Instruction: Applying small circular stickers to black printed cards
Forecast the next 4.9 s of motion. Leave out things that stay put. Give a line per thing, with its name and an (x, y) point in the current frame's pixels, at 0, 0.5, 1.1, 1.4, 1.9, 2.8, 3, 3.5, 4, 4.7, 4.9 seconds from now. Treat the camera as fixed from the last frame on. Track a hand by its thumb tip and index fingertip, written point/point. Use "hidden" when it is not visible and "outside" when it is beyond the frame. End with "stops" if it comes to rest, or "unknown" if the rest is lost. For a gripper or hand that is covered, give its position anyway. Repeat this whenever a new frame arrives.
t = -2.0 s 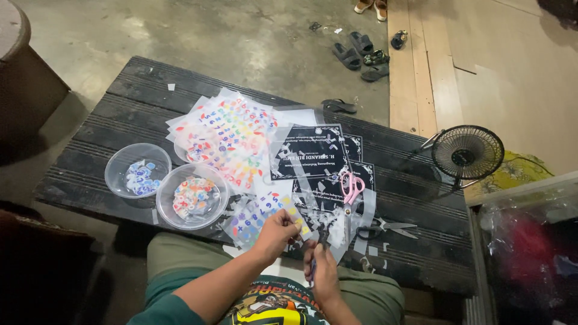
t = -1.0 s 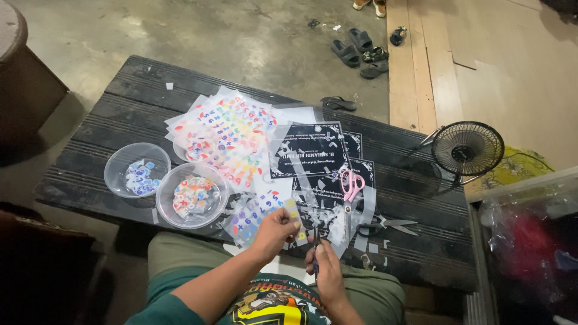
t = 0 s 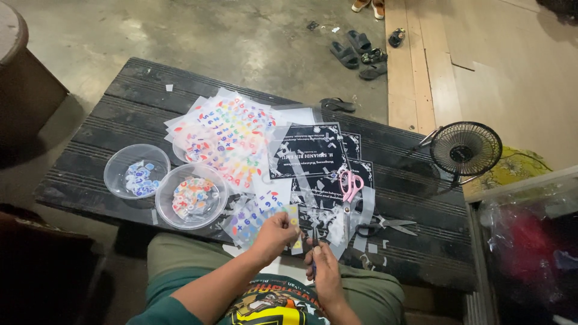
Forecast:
small dark-handled scissors: (315, 247) (315, 249) (344, 236) (333, 234) (333, 237) (309, 252) (309, 250) (308, 246) stops
clear strip of yellow stickers: (294, 227) (303, 221) (314, 238) (312, 236) (309, 236) (306, 224) (306, 226) (310, 233) stops
left hand: (298, 229)/(293, 229) (292, 228)/(294, 231) (300, 226)/(298, 229) (308, 240)/(307, 232) (298, 240)/(298, 241) (298, 225)/(295, 233) (298, 226)/(293, 235) (302, 231)/(298, 239) stops
right hand: (316, 246)/(306, 244) (317, 249)/(305, 245) (329, 241)/(331, 233) (318, 241)/(318, 234) (325, 244)/(317, 240) (315, 251)/(299, 253) (312, 251)/(298, 254) (311, 248)/(300, 257) (311, 248)/(302, 260) (312, 248)/(303, 259) (311, 248)/(306, 263)

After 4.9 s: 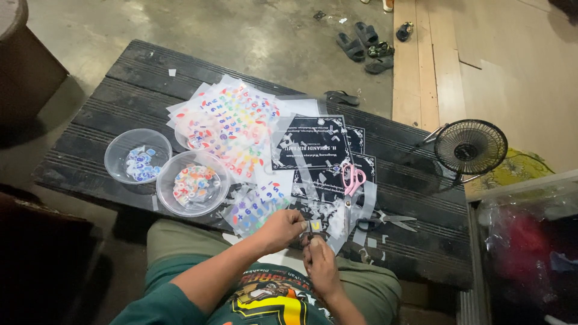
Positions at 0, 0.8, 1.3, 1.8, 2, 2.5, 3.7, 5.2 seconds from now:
left hand: (304, 225)/(300, 231) (304, 224)/(300, 232) (306, 226)/(301, 234) (306, 227)/(300, 235) (306, 227)/(301, 235) (306, 228)/(300, 236) (306, 232)/(315, 226) (303, 228)/(306, 227)

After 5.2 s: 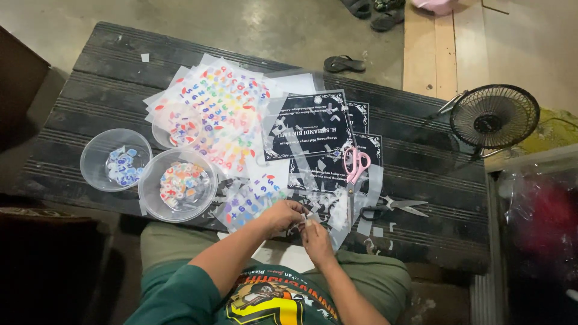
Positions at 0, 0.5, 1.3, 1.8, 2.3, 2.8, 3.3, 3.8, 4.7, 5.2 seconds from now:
small dark-handled scissors: (305, 223) (327, 220) (304, 220) (305, 216) (314, 219) (302, 218) (318, 217) (303, 222) (308, 220) (311, 219)
left hand: (302, 220)/(306, 219) (293, 207)/(296, 186) unknown
right hand: (310, 222)/(306, 236) (321, 220)/(321, 229) (303, 223)/(303, 213) (305, 221)/(306, 212) (306, 222)/(309, 216) (300, 223)/(302, 214) (311, 219)/(314, 213) (301, 225)/(305, 219) (305, 222)/(305, 221) (306, 220)/(311, 213)

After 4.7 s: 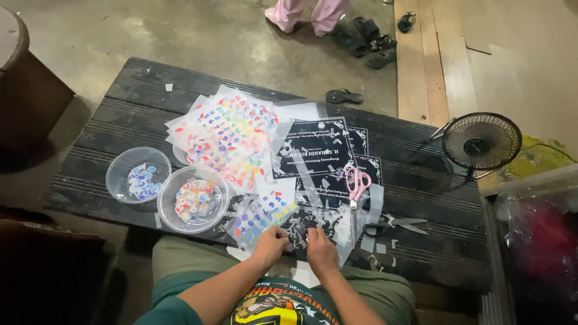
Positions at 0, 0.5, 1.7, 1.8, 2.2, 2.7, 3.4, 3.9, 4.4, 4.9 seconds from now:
small dark-handled scissors: (314, 238) (317, 236) hidden hidden (321, 229) (323, 231) (310, 257) (312, 254) (312, 249) (312, 247)
clear strip of yellow stickers: hidden hidden (310, 235) (309, 234) (305, 232) (303, 238) (300, 225) (304, 228) (306, 233) (307, 234)
left hand: (284, 242)/(286, 240) (287, 243)/(288, 242) (285, 241)/(287, 238) (291, 239)/(292, 231) (307, 233)/(302, 238) (301, 234)/(299, 239) (300, 225)/(295, 228) (303, 227)/(300, 230) (307, 232)/(302, 236) (306, 231)/(300, 238)
right hand: (310, 240)/(310, 239) (311, 237)/(316, 230) (314, 239)/(315, 229) (316, 233)/(315, 231) (308, 234)/(310, 231) (308, 238)/(310, 234) (312, 245)/(305, 259) stops

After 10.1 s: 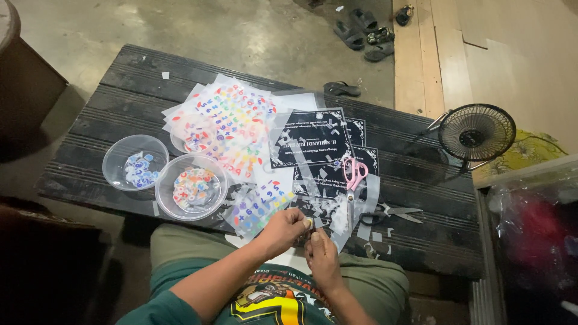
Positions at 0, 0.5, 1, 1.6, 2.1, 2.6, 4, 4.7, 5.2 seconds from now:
small dark-handled scissors: (312, 228) (314, 228) (315, 227) (314, 229) (314, 228) (315, 228) (324, 223) (336, 221) (338, 221)
left hand: (309, 221)/(302, 229) (310, 221)/(302, 230) (310, 222)/(303, 229) (310, 221)/(303, 228) (310, 221)/(302, 230) (310, 223)/(303, 230) (305, 224)/(300, 228) (364, 316)/(385, 286) unknown
right hand: (314, 233)/(309, 248) (315, 233)/(312, 250) (315, 233)/(311, 247) (316, 233)/(307, 243) (316, 232)/(309, 244) (316, 232)/(312, 246) (326, 228)/(315, 230) (323, 227)/(324, 221) (323, 226)/(326, 222)

